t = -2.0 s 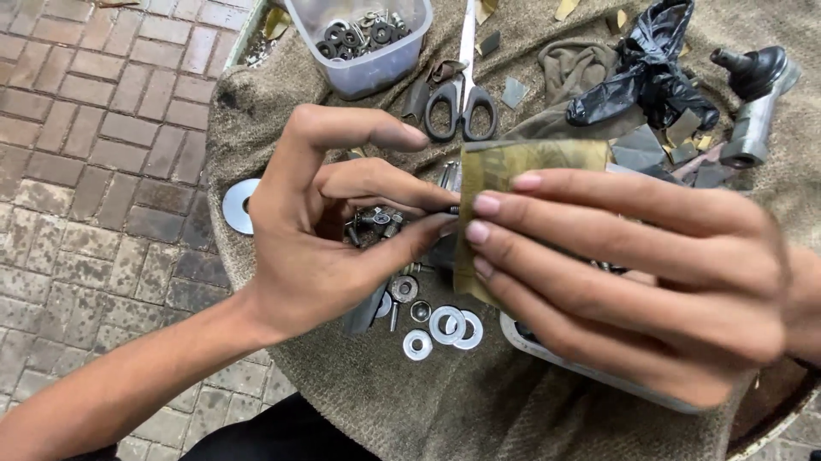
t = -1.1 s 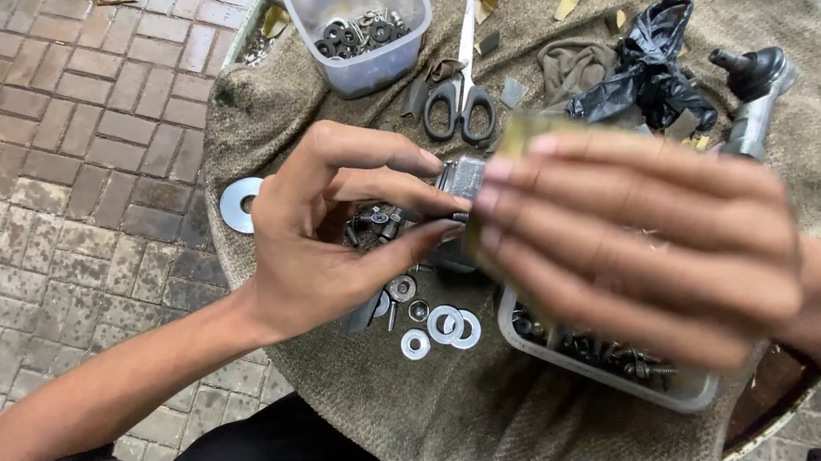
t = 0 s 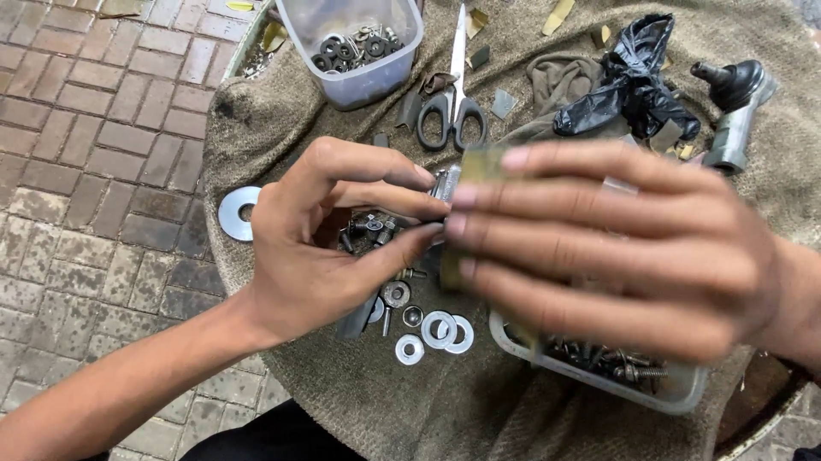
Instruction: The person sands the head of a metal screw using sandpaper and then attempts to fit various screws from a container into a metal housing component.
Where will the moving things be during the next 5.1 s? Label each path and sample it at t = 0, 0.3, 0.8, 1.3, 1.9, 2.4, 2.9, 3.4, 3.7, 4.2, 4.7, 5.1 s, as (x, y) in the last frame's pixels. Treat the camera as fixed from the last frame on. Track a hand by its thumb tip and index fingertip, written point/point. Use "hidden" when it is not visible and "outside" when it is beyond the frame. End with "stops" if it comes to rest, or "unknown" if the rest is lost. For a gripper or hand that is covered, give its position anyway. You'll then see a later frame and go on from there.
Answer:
folded sandpaper sheet, grey with yellow backing: (494, 186) (495, 175) (540, 133) (506, 177) (549, 201) (517, 177) (494, 181) (494, 178) (498, 181) (511, 155) (502, 170) (501, 184)
small metal screw: (441, 220) (440, 220) (440, 211) (442, 203) (440, 204) (439, 203) (444, 203) (448, 210) (450, 214) hidden hidden hidden
left hand: (439, 228)/(410, 173) (433, 228)/(412, 175) (436, 220)/(408, 159) (429, 221)/(423, 193) (432, 220)/(419, 190) (433, 218)/(419, 187) (438, 222)/(429, 187) (439, 227)/(434, 190) (440, 227)/(438, 200) stops
right hand: (468, 308)/(454, 277) (472, 307)/(448, 267) (532, 206)/(493, 183) (544, 217)/(477, 188) (534, 206)/(497, 177) (509, 196)/(525, 127) (559, 242)/(483, 206) (573, 288)/(466, 205) (559, 286)/(464, 213) (463, 249)/(443, 246) (462, 277)/(444, 263) (464, 280)/(446, 262)

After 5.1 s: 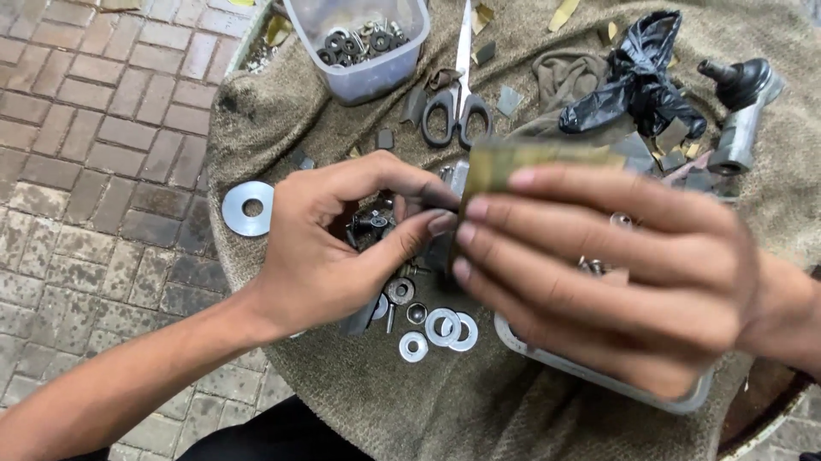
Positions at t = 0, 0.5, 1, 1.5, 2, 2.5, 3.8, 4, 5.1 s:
folded sandpaper sheet, grey with yellow backing: (513, 179) (513, 189) (593, 125) (533, 160) (521, 167) (512, 174) (510, 183) (505, 187) (492, 214)
small metal screw: hidden hidden (457, 220) (455, 221) (457, 229) (453, 231) (449, 231) (445, 237) (413, 158)
left hand: (441, 219)/(445, 194) (444, 224)/(446, 200) (448, 220)/(446, 205) (441, 220)/(437, 210) (434, 221)/(439, 213) (429, 221)/(439, 215) (440, 216)/(423, 227) (438, 221)/(423, 228) (392, 151)/(422, 147)
right hand: (474, 276)/(456, 258) (473, 281)/(458, 257) (477, 282)/(462, 261) (474, 261)/(455, 256) (466, 279)/(454, 267) (471, 288)/(457, 275) (463, 272)/(451, 267) (458, 284)/(448, 273) (478, 202)/(474, 162)

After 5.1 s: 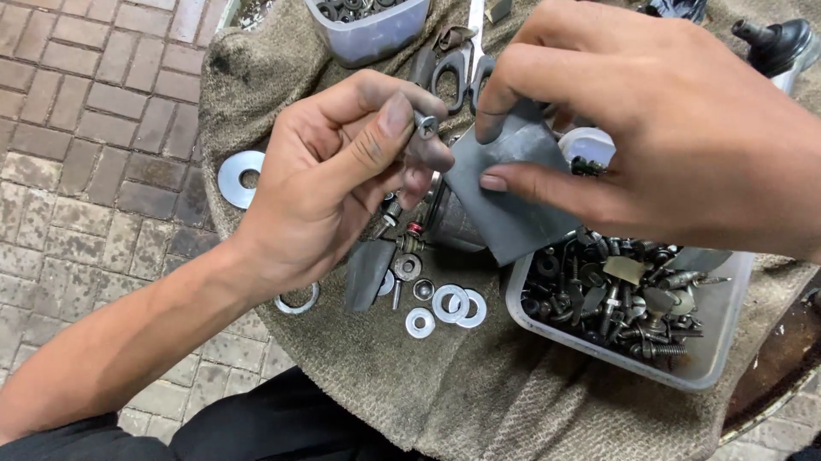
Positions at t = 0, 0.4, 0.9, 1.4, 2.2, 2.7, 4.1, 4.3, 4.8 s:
folded sandpaper sheet, grey with yellow backing: (513, 190) (492, 221) (490, 225) (474, 209) (474, 209) (483, 190) (497, 208) (492, 210) (478, 209)
small metal screw: (426, 125) (426, 118) (476, 191) (466, 193) (484, 196) hidden (503, 197) (498, 193) (492, 170)
left hand: (402, 117)/(436, 113) (402, 108)/(438, 110) (462, 177)/(471, 165) (454, 187)/(457, 174) (475, 196)/(471, 189) (425, 237)/(454, 220) (464, 261)/(466, 222) (467, 267)/(459, 225) (452, 252)/(430, 227)
right hand: (494, 177)/(492, 131) (486, 199)/(518, 151) (497, 221)/(519, 153) (488, 202)/(479, 155) (497, 199)/(480, 181) (489, 209)/(488, 183) (498, 208)/(492, 178) (512, 203)/(493, 176) (482, 184)/(492, 165)

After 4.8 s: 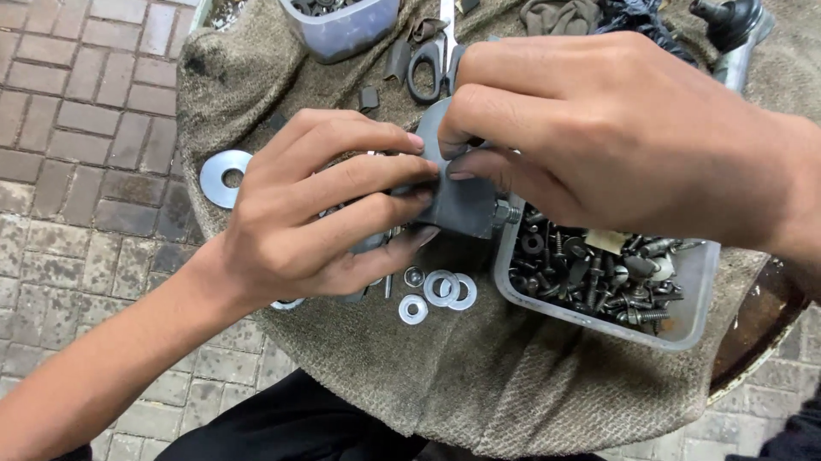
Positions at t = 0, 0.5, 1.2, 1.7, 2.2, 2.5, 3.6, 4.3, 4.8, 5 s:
folded sandpaper sheet, grey with yellow backing: (458, 179) (448, 161) (448, 148) (451, 151) (444, 157) (446, 158) (456, 151) (458, 146) (456, 155) (456, 159)
small metal screw: (470, 145) (477, 159) (482, 151) (474, 152) (459, 162) (464, 160) (485, 142) (475, 190) (485, 154) (483, 124)
left hand: (436, 225)/(414, 204) (421, 223)/(432, 199) stops
right hand: (461, 158)/(470, 141) (459, 180)/(465, 154) (459, 175)/(458, 162) (464, 177)/(480, 155) (475, 163)/(459, 138) (472, 176)/(463, 138) (470, 169)/(468, 146) (467, 199)/(452, 184) (468, 170)/(467, 154) (472, 159)/(465, 151)

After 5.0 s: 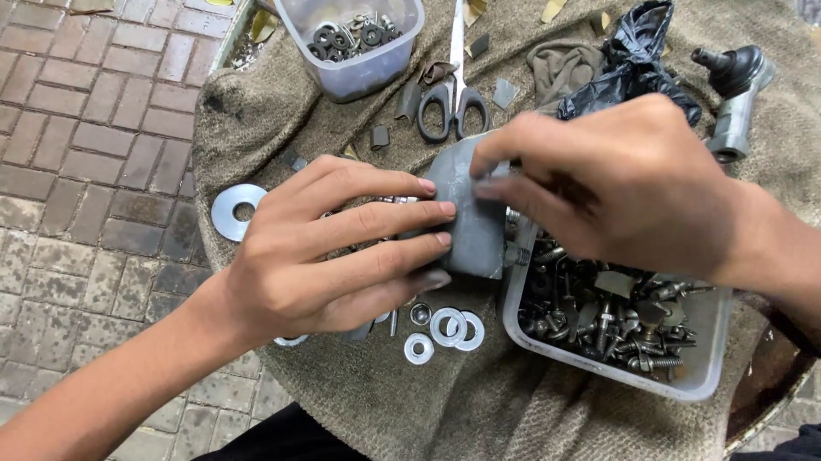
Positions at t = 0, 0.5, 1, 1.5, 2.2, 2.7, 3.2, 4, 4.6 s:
small metal screw: (494, 170) (480, 198) (471, 204) (475, 222) (498, 168) (497, 220) (499, 196) (499, 165) (498, 169)
right hand: (483, 203)/(476, 195) (484, 221)/(484, 185) (494, 214)/(476, 187) (482, 230)/(480, 207) (487, 201)/(483, 193) (481, 232)/(476, 215) (484, 213)/(480, 195) (484, 202)/(483, 189) (482, 199)/(488, 182)

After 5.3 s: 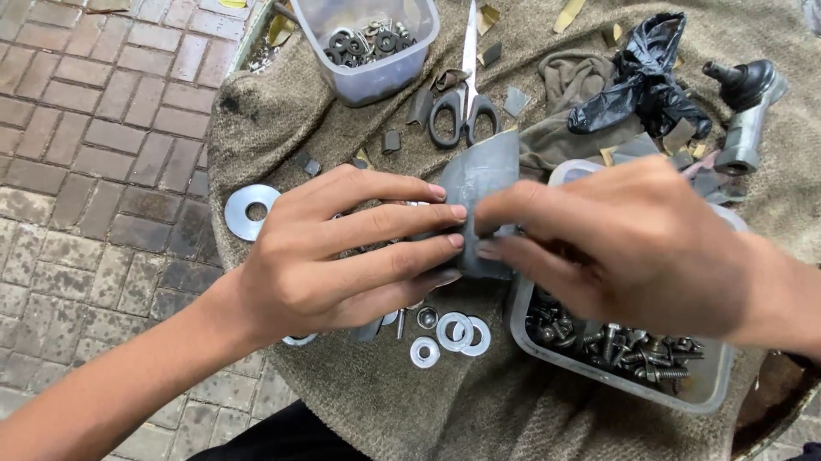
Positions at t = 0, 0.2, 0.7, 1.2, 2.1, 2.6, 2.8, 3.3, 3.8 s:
small metal screw: (500, 233) (513, 201) (509, 178) (514, 201) (509, 172) (514, 201) (499, 242) stops
right hand: (488, 238)/(493, 226) (498, 217)/(493, 201) (499, 204)/(495, 205) (489, 226)/(488, 216) (500, 201)/(494, 203) (492, 228)/(489, 219) (491, 242)/(486, 236) stops

